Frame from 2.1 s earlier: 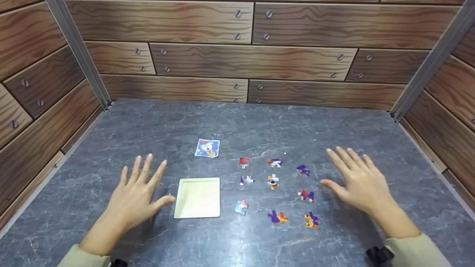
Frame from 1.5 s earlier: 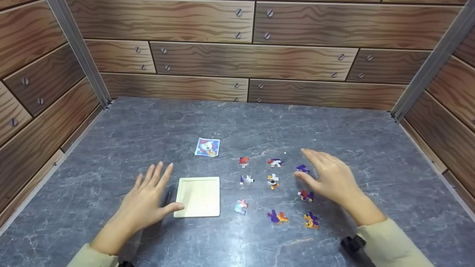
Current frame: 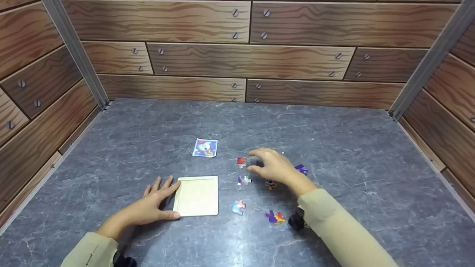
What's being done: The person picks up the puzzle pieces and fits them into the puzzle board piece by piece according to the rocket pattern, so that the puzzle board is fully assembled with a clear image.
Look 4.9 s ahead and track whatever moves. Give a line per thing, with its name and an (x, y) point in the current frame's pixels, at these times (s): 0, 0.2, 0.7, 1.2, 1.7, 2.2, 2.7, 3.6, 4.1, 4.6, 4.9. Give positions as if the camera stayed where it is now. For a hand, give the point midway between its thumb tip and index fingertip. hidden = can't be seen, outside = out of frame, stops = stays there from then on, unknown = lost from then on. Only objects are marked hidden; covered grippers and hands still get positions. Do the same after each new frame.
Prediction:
red corner puzzle piece: (241, 162) (241, 162) (241, 162) (241, 162) (242, 162) (240, 157) (231, 160) (199, 175) (192, 184) (188, 186) (186, 186)
right hand: (255, 163) (253, 164) (250, 165) (250, 166) (251, 167) (249, 162) (241, 165) (211, 179) (205, 187) (201, 190) (200, 188)

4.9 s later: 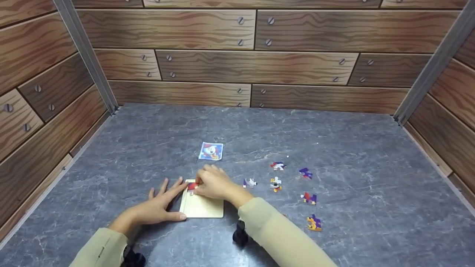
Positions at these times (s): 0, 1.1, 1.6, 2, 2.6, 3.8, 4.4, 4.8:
right hand: (206, 190) (215, 179) (233, 171) (243, 166) (269, 158) (285, 171) stops

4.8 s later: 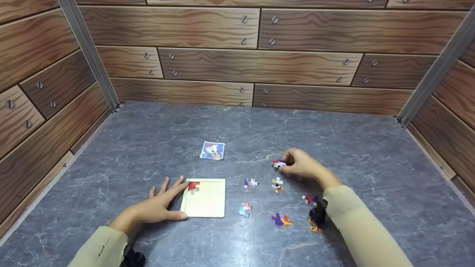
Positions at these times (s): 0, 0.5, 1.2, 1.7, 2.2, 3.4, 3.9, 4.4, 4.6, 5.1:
red, white and purple edge puzzle piece: (279, 164) (275, 161) (264, 160) (251, 163) (234, 172) (207, 185) stops
right hand: (287, 169) (283, 167) (271, 166) (259, 170) (241, 178) (215, 190) (214, 189) stops

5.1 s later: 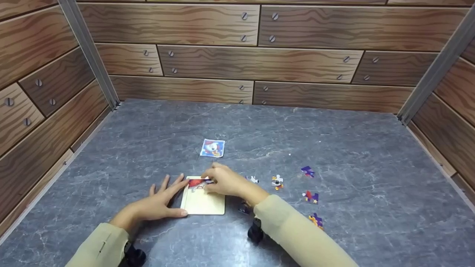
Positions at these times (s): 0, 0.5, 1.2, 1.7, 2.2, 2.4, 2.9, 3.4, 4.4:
right hand: (211, 186) (219, 179) (237, 174) (251, 169) (276, 164) (285, 163) (306, 161) (316, 169) (314, 174)

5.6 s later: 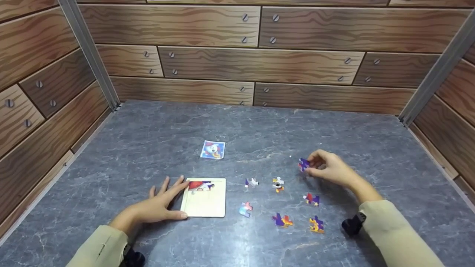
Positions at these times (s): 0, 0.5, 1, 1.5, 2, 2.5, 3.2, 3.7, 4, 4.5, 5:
purple corner puzzle piece: (304, 165) (292, 167) (277, 169) (255, 170) (233, 173) (219, 179) (220, 183) (217, 185) stops
right hand: (311, 170) (300, 173) (285, 174) (264, 176) (243, 178) (231, 183) (230, 187) (229, 188) (227, 188) stops

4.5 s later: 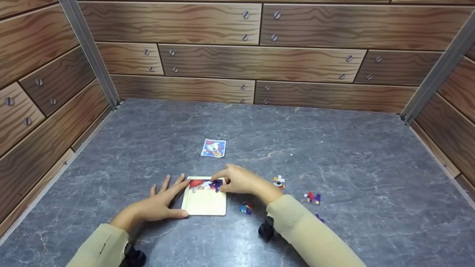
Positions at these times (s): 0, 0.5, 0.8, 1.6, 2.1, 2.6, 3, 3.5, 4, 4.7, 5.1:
white and purple edge puzzle piece: (252, 181) (252, 181) (252, 181) (252, 181) (252, 181) (253, 181) (253, 181) (252, 181) (250, 179) (240, 178) (231, 179)
right hand: (223, 186) (226, 184) (233, 182) (258, 177) (262, 180) (261, 185) (261, 185) (262, 185) (260, 182) (250, 182) (241, 184)

